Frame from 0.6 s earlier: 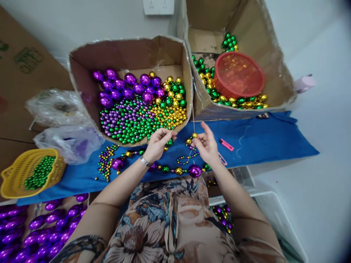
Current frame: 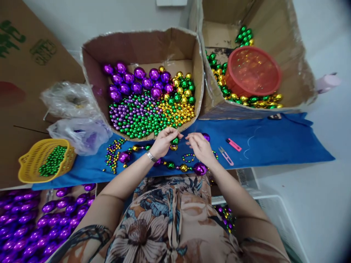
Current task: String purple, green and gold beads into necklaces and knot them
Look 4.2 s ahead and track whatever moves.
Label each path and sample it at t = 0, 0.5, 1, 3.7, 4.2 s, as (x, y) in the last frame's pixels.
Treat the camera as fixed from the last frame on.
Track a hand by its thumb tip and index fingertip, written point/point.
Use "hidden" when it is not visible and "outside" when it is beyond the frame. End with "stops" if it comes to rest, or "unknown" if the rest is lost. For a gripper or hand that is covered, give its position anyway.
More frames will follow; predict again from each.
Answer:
purple, green and gold bead necklace: (167, 156) (167, 157) (171, 156) (177, 160) (182, 158)
long metal beading needle: (185, 137) (187, 130) (185, 75) hidden (214, 141)
left hand: (179, 132)/(178, 134) (189, 134)/(187, 136) (192, 133)/(190, 136) (167, 134)/(166, 134) (170, 137)/(167, 139)
right hand: (190, 139)/(186, 140) (189, 125)/(187, 131) (181, 101)/(177, 111) unknown

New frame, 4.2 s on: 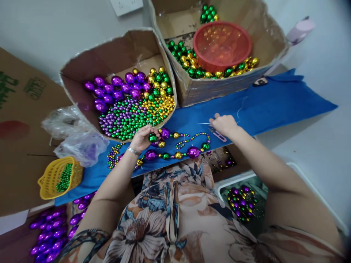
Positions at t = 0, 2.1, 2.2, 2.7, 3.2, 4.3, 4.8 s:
purple, green and gold bead necklace: (170, 146) (156, 147) (156, 146) (158, 146) stops
long metal beading needle: (203, 123) hidden (189, 121) stops
left hand: (153, 129)/(152, 132) (161, 123)/(164, 126) (160, 123)/(161, 126) (162, 128)/(163, 127) (158, 126)/(161, 124) (158, 125)/(160, 122) (148, 127)/(149, 129)
right hand: (211, 124)/(210, 124) (147, 122)/(143, 121) (159, 124)/(157, 117) (167, 128)/(166, 130) (160, 128)/(162, 134) (159, 129)/(156, 131) (172, 116)/(175, 120)

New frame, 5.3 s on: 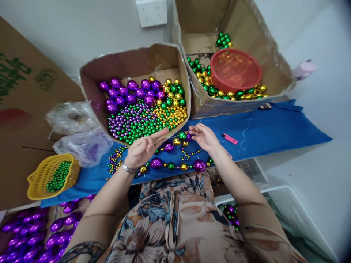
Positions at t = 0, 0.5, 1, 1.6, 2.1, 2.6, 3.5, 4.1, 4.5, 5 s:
purple, green and gold bead necklace: (170, 154) (170, 155) (168, 160) (166, 159) (166, 157) (170, 158) (175, 151) (177, 152) (175, 152) (174, 147)
left hand: (148, 139)/(147, 151) (135, 137)/(137, 149) (133, 161)/(132, 163) (176, 150)/(172, 150) (170, 144)/(172, 151) (165, 140)/(171, 147) (165, 92)/(171, 107) (172, 102)/(169, 108) (172, 95)/(172, 105) (158, 92)/(162, 104)
right hand: (196, 124)/(198, 129) (195, 119)/(197, 127) (176, 142)/(177, 142) (175, 145)/(177, 145) (183, 134)/(180, 134) (188, 125)/(185, 120) (181, 114)/(183, 115) (168, 94)/(172, 101) (174, 98)/(173, 97) (190, 102)/(197, 106)

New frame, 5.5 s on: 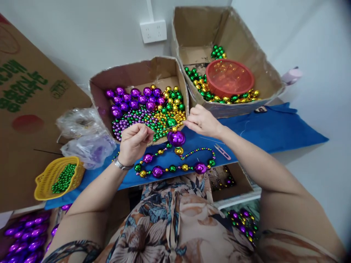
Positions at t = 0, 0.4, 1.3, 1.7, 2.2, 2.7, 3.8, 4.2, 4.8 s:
left hand: (146, 127)/(149, 132) (149, 133)/(153, 137) (187, 120)/(189, 128) (161, 148)/(164, 150) (171, 141)/(169, 139) (173, 141)/(172, 143) (160, 117)/(158, 124) (166, 132)/(164, 135) (180, 141)/(179, 146)
right hand: (183, 122)/(194, 126) (185, 126)/(193, 131) (178, 124)/(184, 119) (175, 121)/(179, 120) (171, 131)/(175, 133) (171, 132)/(175, 134) (187, 125)/(192, 129) (186, 127)/(193, 131) (185, 146)/(182, 157)

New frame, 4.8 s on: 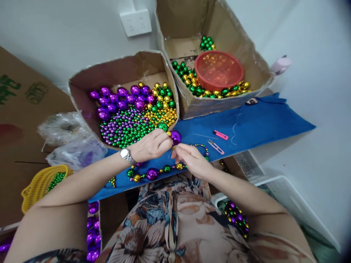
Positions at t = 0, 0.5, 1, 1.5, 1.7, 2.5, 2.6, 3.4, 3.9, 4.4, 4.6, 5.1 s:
purple, green and gold bead necklace: (167, 156) (166, 153) (167, 154) (168, 154) (170, 150) (169, 153) (169, 154) (165, 150) (162, 155) (165, 156) (168, 156) (168, 154)
left hand: (169, 142)/(169, 147) (162, 139)/(164, 140) (169, 128)/(169, 129) (172, 111)/(167, 115) (173, 111)/(170, 116) (174, 131)/(177, 121) (174, 130)/(177, 121) (166, 129)/(170, 122) (168, 129)/(173, 125) (169, 128)/(168, 131) (171, 124)/(168, 129) (172, 125)/(169, 129)
right hand: (174, 147)/(172, 158) (174, 143)/(170, 139) (173, 122)/(171, 120) (172, 151)/(169, 140) (201, 132)/(181, 133) (182, 118)/(186, 121) (181, 118)/(186, 123) (176, 139)/(177, 128) (169, 142)/(164, 137) (173, 125)/(169, 113) (174, 129)/(175, 116) (183, 143)/(176, 141)

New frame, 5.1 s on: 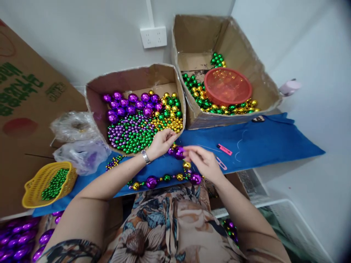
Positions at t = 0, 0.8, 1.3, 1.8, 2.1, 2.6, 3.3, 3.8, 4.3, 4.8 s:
purple, green and gold bead necklace: (171, 165) (163, 165) (156, 165) (161, 167) (161, 167) (159, 166) stops
left hand: (177, 136)/(174, 139) (155, 139)/(158, 145) (139, 136)/(141, 139) (144, 130)/(147, 136) (152, 135)/(155, 133) (157, 143)/(153, 129) (153, 146)/(152, 130) (153, 151)/(157, 150) (158, 149)/(160, 149) (138, 144)/(138, 154)
right hand: (187, 156)/(180, 153) (172, 133)/(174, 137) (166, 141)/(167, 143) (166, 145)/(167, 147) (167, 143)/(168, 145) (161, 143)/(161, 146) (158, 145)/(158, 147) (161, 148)/(163, 152) (159, 144)/(159, 148) (182, 135)/(183, 143)

